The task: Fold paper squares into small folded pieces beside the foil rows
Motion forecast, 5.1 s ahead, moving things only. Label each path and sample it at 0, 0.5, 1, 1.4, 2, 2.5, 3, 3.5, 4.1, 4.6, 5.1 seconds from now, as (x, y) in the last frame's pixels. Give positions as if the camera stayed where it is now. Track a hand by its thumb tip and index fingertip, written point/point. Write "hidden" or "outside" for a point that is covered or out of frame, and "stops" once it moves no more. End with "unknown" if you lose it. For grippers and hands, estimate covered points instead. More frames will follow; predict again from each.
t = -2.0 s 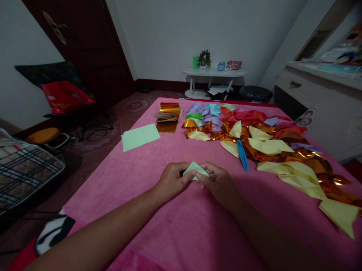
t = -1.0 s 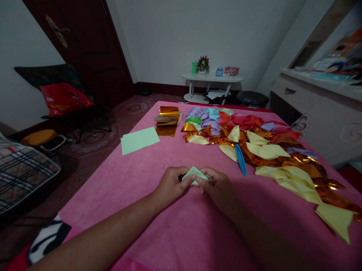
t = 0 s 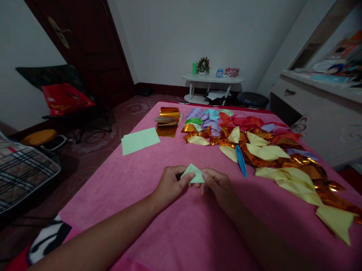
light green paper sheet: (194, 174) (193, 173) (192, 174) (192, 173) (193, 174) (192, 175) (192, 185) (196, 177) (195, 173) (197, 179) (197, 177)
left hand: (195, 173)/(194, 183) (195, 173)/(194, 183) (196, 175)/(197, 184) (198, 178)/(197, 185) (196, 176)/(194, 184) (194, 176)/(188, 185) (194, 176)/(192, 183) (191, 169)/(192, 165) (197, 176)/(193, 182) (198, 180)/(193, 188) (195, 176)/(191, 187)
right hand: (202, 173)/(196, 182) (200, 177)/(196, 182) (201, 177)/(197, 183) (201, 175)/(197, 183) (204, 175)/(197, 186) (200, 178)/(199, 188) (196, 183)/(201, 196) (203, 174)/(207, 188) (204, 171)/(200, 188) (202, 174)/(201, 189) (195, 181)/(197, 182)

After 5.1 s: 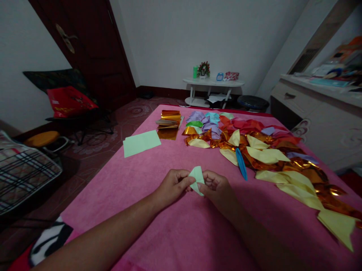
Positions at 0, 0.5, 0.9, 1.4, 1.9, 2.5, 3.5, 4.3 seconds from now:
left hand: (196, 179)/(191, 190) (197, 183)/(202, 186) (195, 182)/(200, 182) (196, 183)/(199, 186) (198, 183)/(203, 184) (198, 184)/(200, 187) (197, 186)/(199, 189) (194, 186)/(198, 190)
right hand: (196, 184)/(198, 185) (200, 185)/(203, 190) (199, 191)/(199, 189) (196, 193)/(198, 189) (195, 192)/(189, 178) (196, 192)/(189, 182) stops

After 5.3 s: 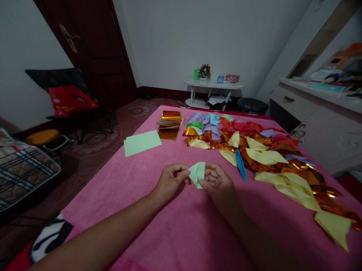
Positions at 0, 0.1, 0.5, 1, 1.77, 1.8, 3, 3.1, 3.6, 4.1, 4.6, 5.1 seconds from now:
light green paper sheet: (197, 174) (197, 175) (197, 180) (196, 172) (195, 173) (195, 174) (199, 172) (201, 173) (202, 172) (204, 175) (206, 168) (195, 168)
left hand: (192, 171)/(192, 177) (193, 172)/(192, 174) (194, 173)/(196, 171) (187, 164)/(194, 175) (196, 176)/(197, 174) (196, 176)/(197, 175) (195, 169)/(195, 178) (195, 170)/(197, 178) (201, 179)/(202, 172) (199, 178)/(198, 175) (191, 165)/(187, 157) (199, 175)/(196, 170)
right hand: (199, 179)/(202, 168) (200, 181)/(200, 179) (206, 180)/(202, 182) (204, 175)/(202, 178) (195, 186)/(195, 178) (194, 187)/(194, 179) (203, 174)/(197, 174) (200, 175)/(199, 171) (205, 172)/(205, 163) (209, 175)/(206, 165) (216, 171)/(216, 165) (210, 178)/(201, 175)

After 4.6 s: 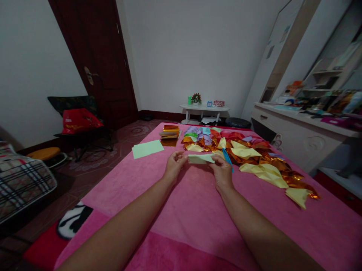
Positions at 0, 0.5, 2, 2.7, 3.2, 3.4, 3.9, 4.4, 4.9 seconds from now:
light green paper sheet: (201, 159) (193, 157) (196, 159) (195, 159) (197, 158) (197, 158) (196, 160) (194, 161) (195, 167)
left hand: (189, 155)/(186, 153) (196, 161)/(193, 161) (191, 161)/(188, 153) (186, 155)/(184, 151) (190, 158)/(184, 151) (190, 158)/(184, 151) (189, 157)/(186, 154) (188, 152)/(187, 156) (198, 154)/(199, 148)
right hand: (208, 161)/(208, 157) (204, 164)/(197, 161) (199, 163)/(199, 157) (203, 162)/(203, 155) (208, 158)/(211, 150) (206, 158)/(210, 150) (200, 164)/(207, 150) (199, 163)/(201, 157) (201, 163)/(201, 165)

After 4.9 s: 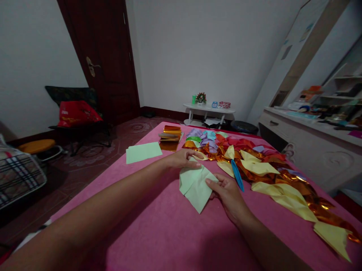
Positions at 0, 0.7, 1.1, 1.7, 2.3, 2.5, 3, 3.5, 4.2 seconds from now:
light green paper sheet: (197, 184) (198, 177) (199, 175) (200, 174) (198, 171) (197, 171) (193, 197) stops
left hand: (202, 168)/(204, 160) (193, 164)/(193, 157) (191, 159)/(189, 154) (193, 166)/(189, 158) (192, 164)/(190, 158) (191, 165)/(189, 160) (185, 194)/(189, 173) (180, 196)/(188, 195) (183, 193)/(190, 187)
right hand: (205, 179)/(205, 180) (208, 173)/(209, 180) (212, 172)/(210, 177) (212, 172)/(212, 173) (209, 177)/(208, 169) (208, 179)/(206, 175) (213, 206)/(202, 206) (214, 211)/(203, 208) (212, 211)/(205, 193)

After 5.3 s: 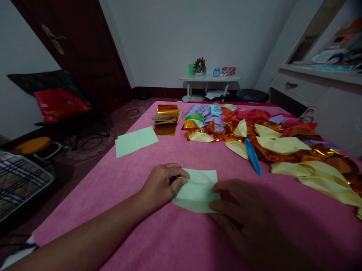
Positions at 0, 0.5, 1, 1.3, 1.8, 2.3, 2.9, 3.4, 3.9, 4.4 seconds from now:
light green paper sheet: (197, 190) (196, 190) (197, 183) (200, 186) (203, 178) (211, 149) (199, 149) (198, 152) (205, 150) (203, 152)
left hand: (187, 179)/(190, 182) (183, 175)/(186, 178) (179, 167)/(180, 173) (182, 170)/(184, 175) (186, 168)/(180, 158) (201, 149)/(201, 149) (193, 143)/(187, 126) (194, 148)/(190, 129) (198, 160)/(193, 127) (193, 145)/(189, 128)
right hand: (218, 207)/(212, 205) (216, 207)/(209, 211) (220, 206)/(218, 202) (219, 196)/(213, 182) (220, 185)/(215, 168) (213, 163)/(211, 146) (204, 167)/(201, 156) (226, 153)/(221, 148) (216, 160)/(213, 151) (216, 160)/(215, 152)

